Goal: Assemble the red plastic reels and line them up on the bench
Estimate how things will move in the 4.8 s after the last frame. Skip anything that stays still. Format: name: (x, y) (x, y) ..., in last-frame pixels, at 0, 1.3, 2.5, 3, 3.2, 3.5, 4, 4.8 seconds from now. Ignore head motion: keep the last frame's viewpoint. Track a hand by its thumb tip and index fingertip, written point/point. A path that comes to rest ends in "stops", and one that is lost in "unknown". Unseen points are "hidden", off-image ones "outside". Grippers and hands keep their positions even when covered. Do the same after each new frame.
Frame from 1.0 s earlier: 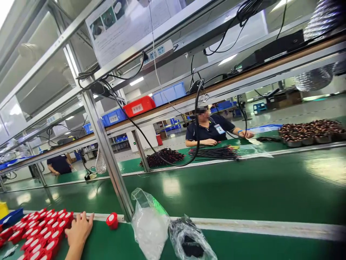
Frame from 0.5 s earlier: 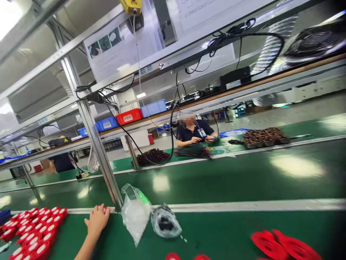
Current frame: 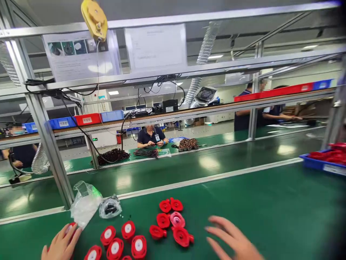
red reel body with white disc: (72, 227) (133, 216) (140, 222) (146, 223) (145, 229) (145, 236) (146, 241) (147, 245)
red reel cover with spout: (176, 205) (179, 197) (174, 192) (159, 210) (160, 212) (153, 228) (149, 239) (150, 245)
left hand: (76, 239)/(78, 228) (137, 221)/(133, 210) (144, 224)/(140, 210) (147, 224)/(145, 213) (152, 231)/(148, 223) (157, 242)/(150, 234) (154, 248)/(158, 236) (153, 248)/(151, 248)
right hand: (207, 230)/(207, 223) (174, 195)/(176, 192) (172, 192)/(172, 192) (164, 202)/(158, 204) (164, 205)/(158, 204) (159, 241)/(152, 216) (157, 254)/(147, 226) (151, 258)/(147, 235)

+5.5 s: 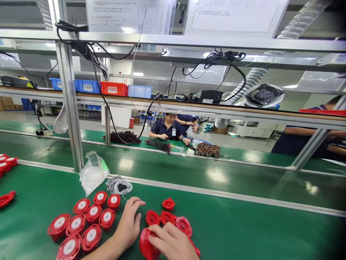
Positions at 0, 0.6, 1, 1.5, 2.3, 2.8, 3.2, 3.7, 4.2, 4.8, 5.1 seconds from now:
red reel body with white disc: (147, 244) (156, 255) stops
red reel cover with spout: (150, 243) (156, 254) stops
red reel body with white disc: (114, 201) (114, 201) (125, 204) (146, 219) (144, 214) (147, 214) (143, 215) (146, 216) (146, 218) stops
red reel cover with spout: (152, 217) (152, 217) (152, 217) (152, 217) (161, 215) (166, 214) (169, 208) (168, 207) (160, 207) (150, 221) (148, 221)
red reel cover with spout: (168, 204) (168, 204) (167, 202) (156, 198) (169, 197) stops
red reel cover with spout: (168, 218) (168, 218) (168, 218) (167, 216) (179, 208) (186, 203) stops
pinkish red reel cover: (184, 226) (184, 226) (184, 226) (178, 232) (199, 213) (201, 210) stops
red reel cover with spout: (188, 247) (188, 247) (188, 247) (188, 247) (202, 227) (198, 225) stops
left hand: (137, 216)/(146, 207) (131, 209)/(139, 197) (121, 219)/(132, 202) (147, 232)/(149, 206) (147, 227)/(146, 205) (149, 225)/(151, 204) (155, 225)/(147, 219) (158, 228)/(147, 220) (154, 229)/(147, 221) (153, 232)/(161, 225) (152, 231)/(153, 225)
right hand: outside/(147, 238) (165, 224)/(160, 211) (169, 204)/(170, 207) (165, 198)/(164, 189) (167, 206)/(164, 198) (164, 219)/(161, 204) (162, 203)/(163, 207) (165, 204)/(163, 207) (161, 214)/(159, 201) (155, 237)/(149, 213) (154, 239)/(148, 215)

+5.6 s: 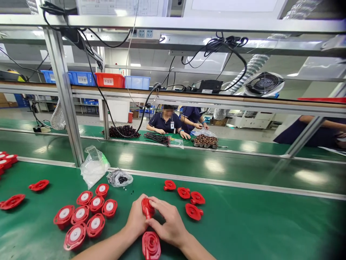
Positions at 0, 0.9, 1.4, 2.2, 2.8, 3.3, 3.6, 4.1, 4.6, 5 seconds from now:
red reel body with white disc: (145, 207) (170, 239) stops
red reel cover with spout: (149, 208) (170, 238) stops
red reel body with white disc: (110, 208) (110, 208) (127, 203) (146, 203) (145, 203) (145, 204) (146, 207) (145, 209) (146, 212) (155, 193)
red reel cover with spout: (170, 186) (170, 185) (159, 190) (161, 202) (165, 192) (162, 189) (153, 203) (149, 211) (150, 212) (160, 195)
left hand: (154, 213)/(152, 208) (154, 211)/(157, 208) (137, 219)/(146, 204) (153, 210)/(149, 194) (156, 208)/(149, 206) (155, 211)/(148, 206) (154, 217)/(152, 209) (153, 220)/(157, 214) (153, 219)/(152, 216) (151, 211)/(149, 193)
right hand: (149, 221)/(148, 204) (164, 193)/(167, 186) (158, 201)/(155, 192) (158, 204)/(157, 200) (163, 187)/(164, 195) (166, 198)/(161, 186) (157, 214)/(153, 197) (155, 224)/(148, 204) (154, 225)/(151, 213) (161, 207)/(161, 192)

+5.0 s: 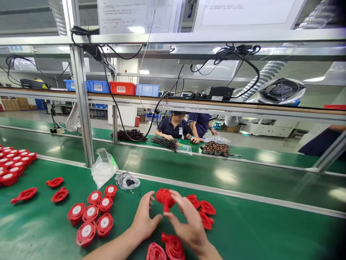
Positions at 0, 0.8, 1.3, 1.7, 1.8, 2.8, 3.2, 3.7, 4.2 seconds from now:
red reel body with white disc: (163, 196) (166, 215) stops
red reel cover with spout: (167, 199) (166, 213) stops
red reel body with white disc: (111, 191) (134, 197) (151, 201) (152, 201) (153, 202) (151, 213) (150, 215) (150, 220) (178, 195)
red reel cover with spout: (192, 201) (191, 198) (186, 198) (183, 195) (182, 195) (157, 215) (156, 218) (155, 223) (182, 196)
left hand: (157, 215)/(155, 196) (136, 212)/(149, 198) (156, 208)/(152, 194) (158, 206)/(156, 196) (159, 208)/(156, 197) (165, 225)/(164, 216) (163, 228)/(166, 216) (159, 225)/(154, 224) (165, 235)/(165, 208)
right hand: (168, 211)/(168, 196) (187, 195)/(191, 190) (181, 196)/(185, 197) (183, 193)/(181, 194) (182, 193)/(180, 195) (163, 230)/(160, 213) (163, 234)/(157, 211) (155, 241)/(156, 219) (185, 205)/(186, 192)

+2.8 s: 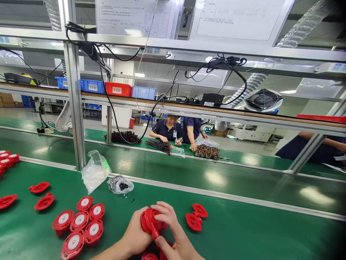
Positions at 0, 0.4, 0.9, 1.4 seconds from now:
red reel body with white disc: (146, 220) (145, 222) (145, 228) (173, 199)
red reel cover with spout: (152, 222) (151, 225) (150, 230) (176, 200)
left hand: (160, 231)/(159, 222) (157, 235)/(161, 222) (153, 232)/(148, 231) (159, 242)/(160, 214)
right hand: (158, 237)/(155, 220) (158, 241)/(151, 217) (150, 250)/(151, 225) (180, 210)/(180, 197)

